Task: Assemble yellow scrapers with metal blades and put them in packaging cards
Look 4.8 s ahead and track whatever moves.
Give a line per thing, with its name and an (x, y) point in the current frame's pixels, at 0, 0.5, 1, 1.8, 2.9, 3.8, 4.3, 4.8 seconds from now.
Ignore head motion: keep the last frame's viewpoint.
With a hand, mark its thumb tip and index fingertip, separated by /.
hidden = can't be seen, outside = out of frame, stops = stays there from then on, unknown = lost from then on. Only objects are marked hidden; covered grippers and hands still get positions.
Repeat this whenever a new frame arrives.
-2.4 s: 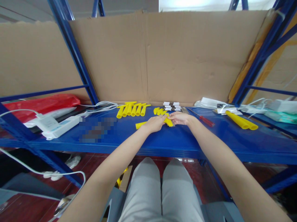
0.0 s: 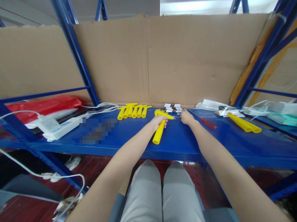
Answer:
metal scraper blade: hidden (176, 111) (170, 114) (169, 114) (168, 115) stops
right hand: (182, 117)/(179, 115) (174, 112)/(173, 115) (171, 114)/(171, 116) (172, 117)/(171, 118) (168, 117)/(170, 117) (168, 114)/(169, 115) stops

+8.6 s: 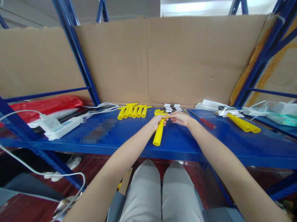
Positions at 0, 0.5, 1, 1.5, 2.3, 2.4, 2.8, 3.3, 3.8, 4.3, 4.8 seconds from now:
red-handled screwdriver: (202, 120) (202, 120) (202, 120) (202, 120) (202, 120) (202, 120) (202, 120) (199, 117) (200, 118) (200, 118) (198, 104)
right hand: (166, 116)/(168, 115) (166, 114)/(168, 115) (167, 115)/(169, 115) (167, 115)/(169, 115) (165, 114)/(168, 116) (165, 114)/(169, 116) (182, 108)/(181, 109) (197, 120)/(198, 116) (199, 120)/(202, 116) (198, 120)/(200, 117) (194, 105)/(199, 104)

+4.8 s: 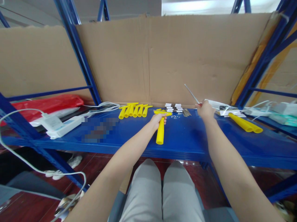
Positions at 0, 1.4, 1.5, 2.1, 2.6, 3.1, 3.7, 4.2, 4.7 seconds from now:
yellow plastic scraper: (161, 128) (158, 126) (158, 126) (158, 126) (158, 127) (158, 126) (158, 125) (151, 107) (146, 105)
red-handled screwdriver: (199, 104) (196, 106) (195, 108) (191, 111) (191, 112) (191, 111) (190, 108) (187, 102) (182, 104)
metal scraper blade: hidden hidden hidden hidden hidden hidden hidden (156, 88) (151, 92)
left hand: (168, 114)/(167, 114) (161, 114)/(162, 114) (162, 114)/(162, 114) (162, 115)/(162, 114) (162, 115)/(163, 114) (162, 115)/(163, 114) (162, 114)/(162, 114) (156, 96)/(155, 98) (150, 97)/(151, 98)
right hand: (196, 105)/(200, 104) (197, 109)/(196, 107) (197, 110)/(196, 109) (194, 113)/(192, 112) (194, 113)/(192, 112) (194, 112)/(192, 112) (194, 109)/(191, 109) (190, 104)/(188, 101) (186, 106)/(186, 106)

